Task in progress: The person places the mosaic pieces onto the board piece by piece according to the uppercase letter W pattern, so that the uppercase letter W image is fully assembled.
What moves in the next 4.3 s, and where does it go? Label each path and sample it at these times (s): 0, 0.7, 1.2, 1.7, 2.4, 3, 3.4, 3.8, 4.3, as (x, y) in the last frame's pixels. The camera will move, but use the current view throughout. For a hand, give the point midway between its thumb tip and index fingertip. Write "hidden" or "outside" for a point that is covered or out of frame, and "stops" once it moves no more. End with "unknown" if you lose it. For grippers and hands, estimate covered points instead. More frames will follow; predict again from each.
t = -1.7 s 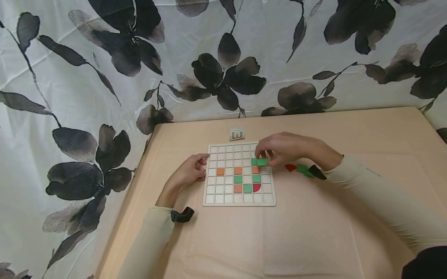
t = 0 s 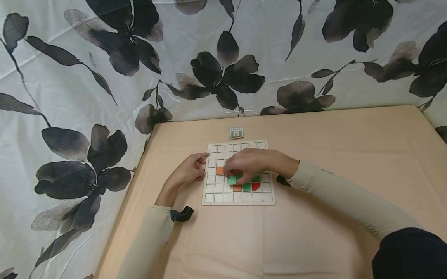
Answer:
right hand: (231, 182) (227, 188) (227, 188) (227, 190) (241, 183) (259, 177) (272, 171) (284, 168) (287, 167)

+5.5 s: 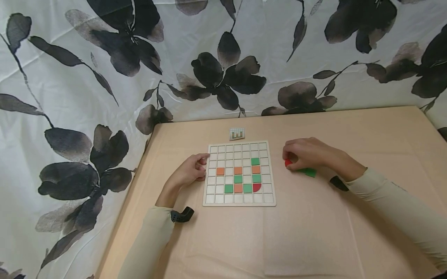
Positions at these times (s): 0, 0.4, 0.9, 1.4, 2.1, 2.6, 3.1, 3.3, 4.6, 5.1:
red quarter-circle tile: (288, 163) (287, 160) (286, 160) (285, 160) (285, 159) (287, 160) (287, 160) (286, 160) (268, 161) (261, 163)
right hand: (288, 165) (287, 163) (287, 162) (287, 161) (287, 161) (287, 162) (288, 161) (287, 162) (268, 164) (261, 166)

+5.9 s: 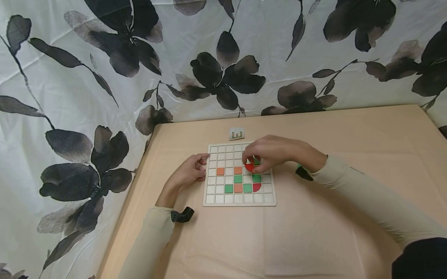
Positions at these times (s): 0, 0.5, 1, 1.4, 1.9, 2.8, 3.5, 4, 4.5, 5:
red quarter-circle tile: (249, 167) (241, 173) (235, 179) (231, 181) (228, 184) (220, 189) stops
right hand: (248, 170) (241, 175) (233, 180) (230, 184) (226, 186) (220, 190) (219, 189) (220, 189) (221, 187) (228, 186)

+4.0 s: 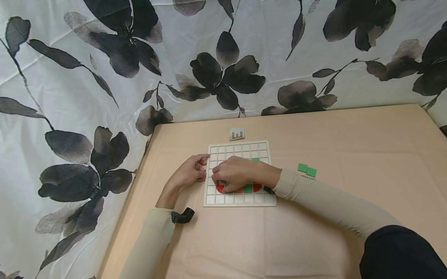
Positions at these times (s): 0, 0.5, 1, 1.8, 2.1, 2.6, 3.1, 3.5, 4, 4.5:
right hand: (220, 189) (222, 188) (228, 186) (260, 174) (274, 168) (292, 169) (306, 169) (302, 170) stops

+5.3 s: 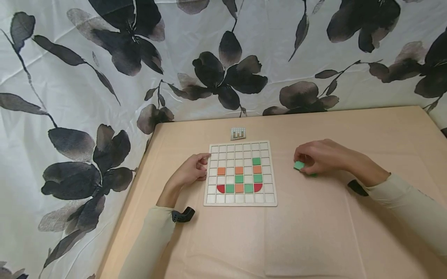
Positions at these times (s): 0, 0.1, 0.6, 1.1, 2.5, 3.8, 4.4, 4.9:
green square tile: (299, 165) (298, 165) (293, 164) (282, 161) (252, 168) (233, 175) (224, 179) (221, 180)
right hand: (300, 168) (300, 167) (294, 166) (282, 162) (252, 169) (232, 176) (224, 179) (220, 180)

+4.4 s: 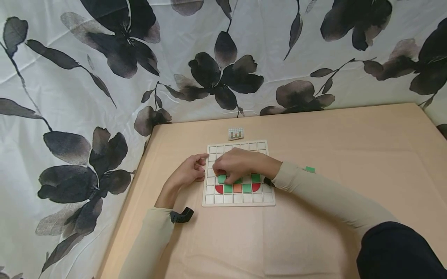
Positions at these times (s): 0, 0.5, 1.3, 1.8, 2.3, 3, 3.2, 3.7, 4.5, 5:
right hand: (222, 179) (218, 181) (221, 177) (237, 172) (255, 165) (281, 166) (288, 167) (304, 174) (311, 174) (308, 173)

